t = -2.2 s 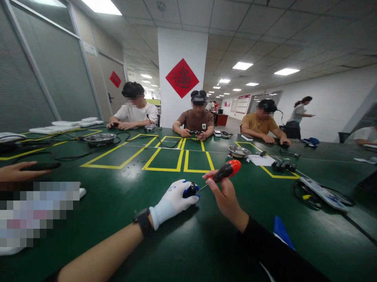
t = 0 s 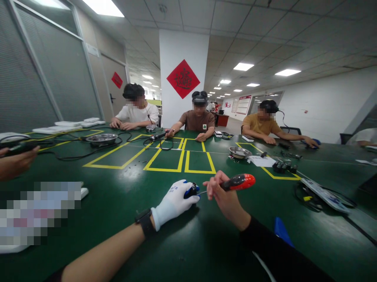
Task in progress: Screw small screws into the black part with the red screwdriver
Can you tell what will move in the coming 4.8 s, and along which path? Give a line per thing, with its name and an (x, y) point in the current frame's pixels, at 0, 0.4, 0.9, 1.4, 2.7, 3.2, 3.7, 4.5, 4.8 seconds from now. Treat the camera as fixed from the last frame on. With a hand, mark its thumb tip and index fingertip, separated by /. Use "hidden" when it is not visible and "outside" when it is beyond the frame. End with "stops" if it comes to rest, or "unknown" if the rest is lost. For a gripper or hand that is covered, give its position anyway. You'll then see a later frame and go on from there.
red and black screwdriver: (232, 184) (228, 176) (248, 177) (245, 177) (212, 182) (216, 178) (217, 179) (204, 201) (204, 205)
left hand: (200, 197)/(196, 194) (199, 197)/(197, 195) (200, 198)/(198, 190) (196, 199)/(197, 179) (171, 168)/(178, 168) (176, 176)/(180, 174) (181, 175)/(184, 174) (184, 176)/(185, 175) (182, 173)/(184, 177)
right hand: (212, 181)/(217, 186) (215, 179)/(211, 174) (238, 172)/(229, 177) (244, 170)/(235, 175) (208, 178)/(206, 177) (215, 174)/(209, 174) (217, 173)/(209, 173) (207, 196)/(198, 195) (211, 187)/(202, 187)

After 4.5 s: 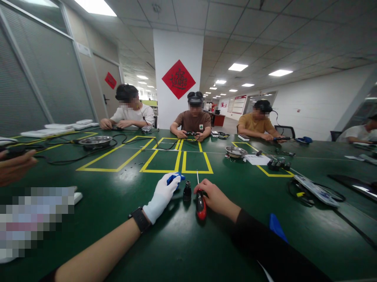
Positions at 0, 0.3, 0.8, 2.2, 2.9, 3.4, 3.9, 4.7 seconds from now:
left hand: (180, 176)/(181, 175) (178, 174)/(180, 177) (193, 199)/(197, 199) (192, 195)/(193, 200) (191, 195)/(194, 193) (191, 193)/(195, 192) (191, 190)/(194, 190) (190, 190)/(193, 190)
right hand: (203, 196)/(195, 195) (207, 186)/(198, 187) (197, 202)/(194, 198) (197, 196)/(193, 196) (198, 194)/(194, 192) stops

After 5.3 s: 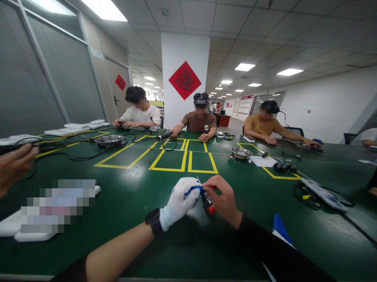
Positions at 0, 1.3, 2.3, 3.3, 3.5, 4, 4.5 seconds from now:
red and black screwdriver: (206, 201) (206, 201) (206, 201) (206, 201) (207, 201) (209, 175) (229, 175)
left hand: (197, 187)/(200, 186) (198, 197)/(198, 190) (199, 195)/(199, 191) (197, 195)/(199, 188) (196, 193)/(198, 186) (198, 192)/(199, 182) (201, 195)/(202, 177)
right hand: (207, 187)/(204, 187) (200, 191)/(198, 192) (200, 190)/(198, 192) (208, 186)/(203, 187) (207, 196)/(200, 197) (209, 181)/(209, 176) (219, 177)/(218, 175)

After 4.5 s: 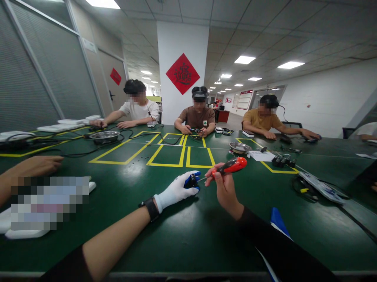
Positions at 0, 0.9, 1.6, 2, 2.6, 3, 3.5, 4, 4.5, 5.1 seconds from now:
red and black screwdriver: (227, 168) (221, 172) (216, 163) (218, 166) (224, 167) (222, 169) (222, 165) (223, 168) stops
left hand: (198, 190)/(199, 172) (198, 187)/(199, 183) (198, 186)/(197, 186) stops
right hand: (217, 171)/(215, 169) (211, 176)/(209, 172) (210, 173)/(208, 162) (208, 174)/(209, 169) (212, 172)/(215, 161) (207, 174)/(208, 169) (211, 173)/(213, 161) (212, 173)/(214, 164) (209, 174)/(212, 170) (209, 173)/(212, 171)

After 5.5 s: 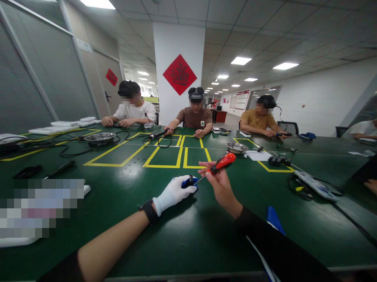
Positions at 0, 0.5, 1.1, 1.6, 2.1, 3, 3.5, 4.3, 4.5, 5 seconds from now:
red and black screwdriver: (219, 165) (220, 169) (221, 170) (218, 170) (219, 171) (218, 172) (218, 171) (222, 176) (220, 174) (221, 169)
right hand: (208, 174)/(209, 165) (209, 175)/(211, 164) (206, 175)/(210, 169) (206, 176)/(203, 174) (207, 176)/(204, 174) (206, 177)/(204, 174) (206, 177)/(205, 173) (204, 177)/(211, 174) (206, 176)/(209, 169) (206, 174)/(209, 168)

